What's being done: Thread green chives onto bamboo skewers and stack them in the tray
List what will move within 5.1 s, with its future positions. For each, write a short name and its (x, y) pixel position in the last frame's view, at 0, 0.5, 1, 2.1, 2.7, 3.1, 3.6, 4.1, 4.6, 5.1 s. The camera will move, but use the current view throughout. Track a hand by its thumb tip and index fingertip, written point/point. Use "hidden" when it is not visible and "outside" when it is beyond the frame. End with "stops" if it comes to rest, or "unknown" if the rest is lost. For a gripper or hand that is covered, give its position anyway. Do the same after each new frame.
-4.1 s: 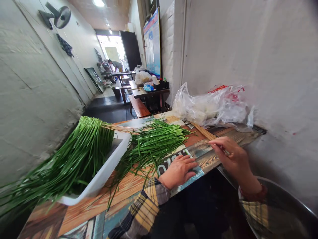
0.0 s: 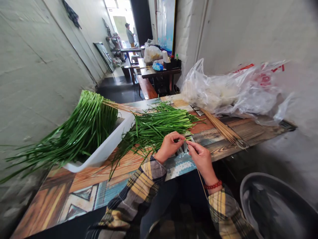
green chive stalk: hidden hidden hidden hidden hidden hidden (179, 136) (183, 136) (185, 138) (185, 137)
left hand: (184, 140)/(186, 141) (185, 140)/(187, 142) (184, 141)/(187, 142) (185, 143)/(186, 145) (187, 145)/(188, 148) (177, 134)/(180, 133) (178, 136)/(178, 136) (182, 138)/(183, 139) (185, 138)/(187, 140) (185, 139)/(187, 141)

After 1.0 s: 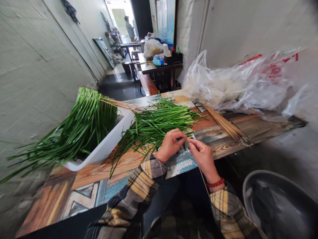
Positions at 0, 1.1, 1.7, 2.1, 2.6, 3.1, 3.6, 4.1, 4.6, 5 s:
bamboo skewer: (201, 173) (200, 174) (200, 175) (199, 180) (201, 177) (201, 178) (201, 176) stops
green chive stalk: hidden hidden hidden hidden (180, 134) (184, 134) (186, 136) stops
left hand: (185, 139)/(188, 141) (186, 141)/(187, 143) (187, 144)/(189, 146) (178, 132)/(181, 130) (178, 134)/(179, 134) (182, 136)/(184, 137) (186, 136)/(188, 139) stops
right hand: (190, 144)/(187, 140) (189, 144)/(190, 140) (189, 143)/(190, 138) (188, 144)/(188, 143) (190, 143)/(189, 142) (190, 143)/(189, 142) (191, 143)/(189, 140) (191, 143)/(189, 139) (191, 143)/(189, 140) (192, 143)/(193, 134)

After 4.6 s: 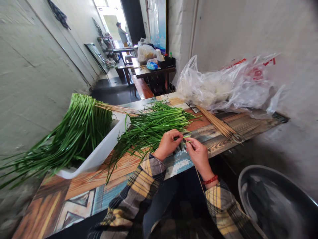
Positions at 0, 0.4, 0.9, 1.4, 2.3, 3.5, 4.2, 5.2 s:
bamboo skewer: (198, 174) (198, 174) (199, 176) (197, 181) (196, 176) stops
green chive stalk: hidden hidden hidden (180, 130) (180, 135) (181, 137) (182, 137) hidden
left hand: (181, 138)/(183, 141) (181, 139)/(185, 141) (182, 142)/(187, 143) (177, 131)/(181, 131) (177, 136)/(180, 136) (181, 138)/(184, 139) (181, 139)/(184, 140) (182, 140)/(186, 143)

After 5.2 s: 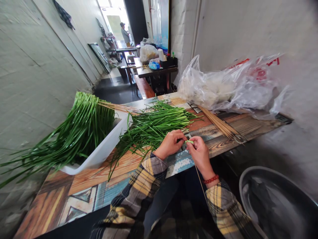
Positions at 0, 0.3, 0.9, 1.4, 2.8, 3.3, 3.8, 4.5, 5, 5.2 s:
bamboo skewer: (198, 175) (198, 181) (199, 181) (199, 178) (199, 177) (199, 176) (199, 180) stops
left hand: (183, 140)/(187, 142) (177, 130)/(181, 129) (179, 133)/(178, 136) (181, 135)/(184, 136) (181, 137)/(185, 137) (181, 138)/(185, 139) (178, 133)/(183, 133) (179, 131)/(178, 133) (181, 134)/(179, 136) (178, 133)/(180, 134)

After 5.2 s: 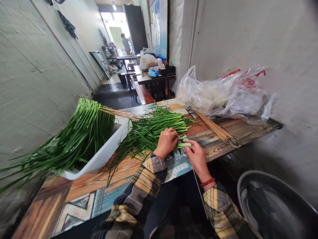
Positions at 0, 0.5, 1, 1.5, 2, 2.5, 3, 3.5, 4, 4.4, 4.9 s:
left hand: (177, 138)/(178, 139) (179, 141)/(183, 141) (180, 141)/(183, 142) (180, 141)/(183, 143) (180, 142)/(183, 143) (180, 142)/(183, 143) (180, 142)/(184, 144) (179, 140)/(184, 139) (176, 135)/(177, 133) (176, 136)/(178, 137) (180, 139)/(183, 138)

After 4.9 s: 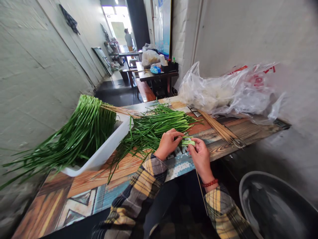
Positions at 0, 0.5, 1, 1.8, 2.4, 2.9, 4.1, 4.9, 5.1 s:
bamboo skewer: (199, 181) (199, 180) (198, 180) (199, 181) (197, 176) (198, 177) (197, 173) (200, 179) (199, 180)
small bunch of green chives: (186, 143) (186, 142) (186, 142) (186, 143) (183, 138) (183, 138) (172, 133) (175, 145) (170, 148)
left hand: (181, 138)/(185, 136) (182, 138)/(186, 138) (182, 138)/(186, 138) (182, 140)/(186, 140) (182, 136)/(183, 140) (184, 138)/(180, 145) (136, 140)/(144, 132) (176, 139)/(167, 146) (165, 135)/(159, 140)
right hand: (189, 144)/(191, 140) (189, 144)/(192, 137) (189, 144)/(192, 137) (189, 144)/(192, 141) (188, 145)/(187, 144) (188, 146)/(185, 151) (207, 140)/(203, 141) (198, 141)/(193, 143) (192, 142)/(188, 144)

